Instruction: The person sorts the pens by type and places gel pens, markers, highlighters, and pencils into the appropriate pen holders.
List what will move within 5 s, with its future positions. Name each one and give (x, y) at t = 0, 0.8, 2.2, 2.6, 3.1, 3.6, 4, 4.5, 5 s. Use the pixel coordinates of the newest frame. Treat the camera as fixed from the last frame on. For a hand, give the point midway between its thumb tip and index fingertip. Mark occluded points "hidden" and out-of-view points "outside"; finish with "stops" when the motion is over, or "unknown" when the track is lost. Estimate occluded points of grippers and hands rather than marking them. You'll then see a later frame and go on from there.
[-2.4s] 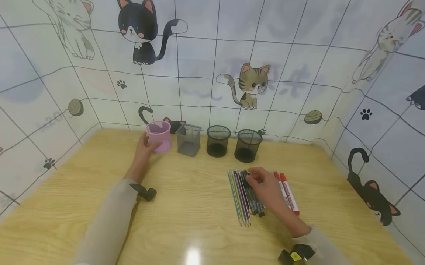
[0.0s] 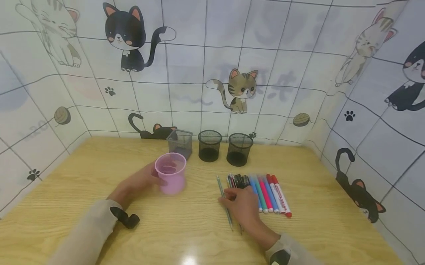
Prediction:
light blue pencil: (224, 202) (223, 202) (223, 181) (221, 172) (219, 153) (208, 147) (197, 152) (190, 159) (191, 161)
right hand: (224, 195) (222, 195) (224, 177) (224, 165) (223, 148) (211, 144) (198, 150) (194, 156) (194, 159)

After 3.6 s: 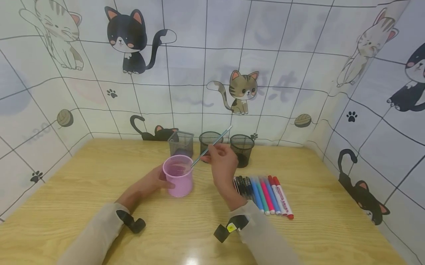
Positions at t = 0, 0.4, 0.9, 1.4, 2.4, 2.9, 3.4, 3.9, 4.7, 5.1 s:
light blue pencil: (209, 149) (198, 154) (191, 161) stops
right hand: (212, 145) (200, 152) (195, 158) (195, 161) (194, 160) (204, 167) (225, 171) (236, 185) (234, 198) (230, 199)

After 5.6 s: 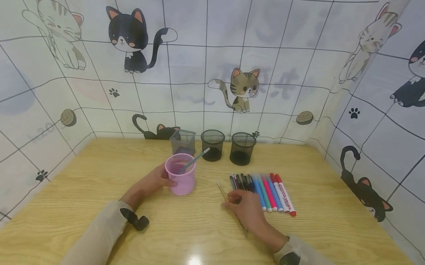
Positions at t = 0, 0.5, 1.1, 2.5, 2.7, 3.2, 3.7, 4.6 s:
yellow pencil: (231, 207) (230, 209) (233, 199) (213, 153) (213, 151) (208, 152) (201, 155) (195, 159)
right hand: (228, 201) (227, 206) (232, 193) (218, 149) (217, 148) (212, 149) (203, 155) (198, 159)

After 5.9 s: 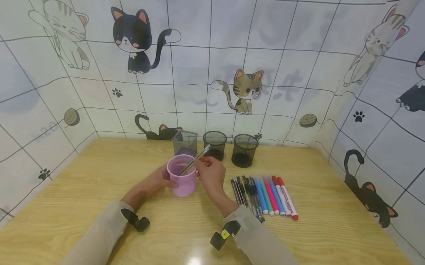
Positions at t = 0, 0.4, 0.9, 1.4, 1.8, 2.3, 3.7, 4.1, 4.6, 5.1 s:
dark blue striped pencil: (237, 199) (237, 199) (237, 199) (237, 199) (237, 199) (237, 199) (238, 210) (237, 211) (235, 212) (236, 207)
right hand: (199, 160) (199, 161) (200, 165) (230, 177) (238, 185) (239, 191) (234, 198) (233, 199) (233, 199) (233, 193)

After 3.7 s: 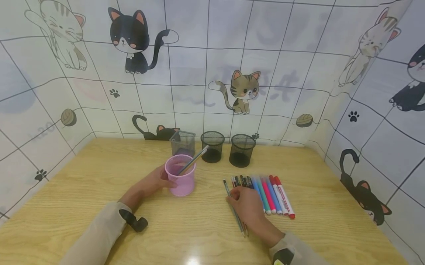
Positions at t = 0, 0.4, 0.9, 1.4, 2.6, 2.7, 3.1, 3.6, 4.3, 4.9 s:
dark blue striped pencil: (234, 207) (233, 208) (231, 209) (232, 203) (224, 159) (223, 158) (215, 151) (206, 153) (198, 157) (194, 161)
right hand: (231, 197) (230, 198) (230, 198) (231, 193) (230, 152) (229, 151) (222, 145) (213, 149) (203, 155) (202, 157)

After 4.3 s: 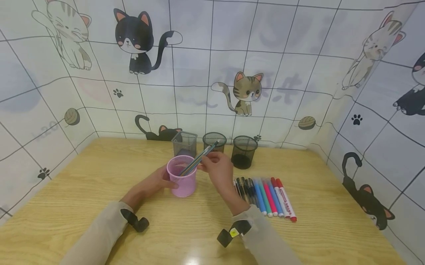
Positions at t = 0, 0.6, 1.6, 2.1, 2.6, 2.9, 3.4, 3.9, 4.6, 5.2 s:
red striped pencil: (237, 193) (237, 193) (237, 193) (237, 193) (237, 193) (237, 193) (242, 214) (242, 216) (240, 215) (233, 202)
right hand: (205, 156) (204, 158) (207, 160) (226, 170) (243, 186) (244, 196) (240, 201) (236, 204) (235, 205) (232, 192)

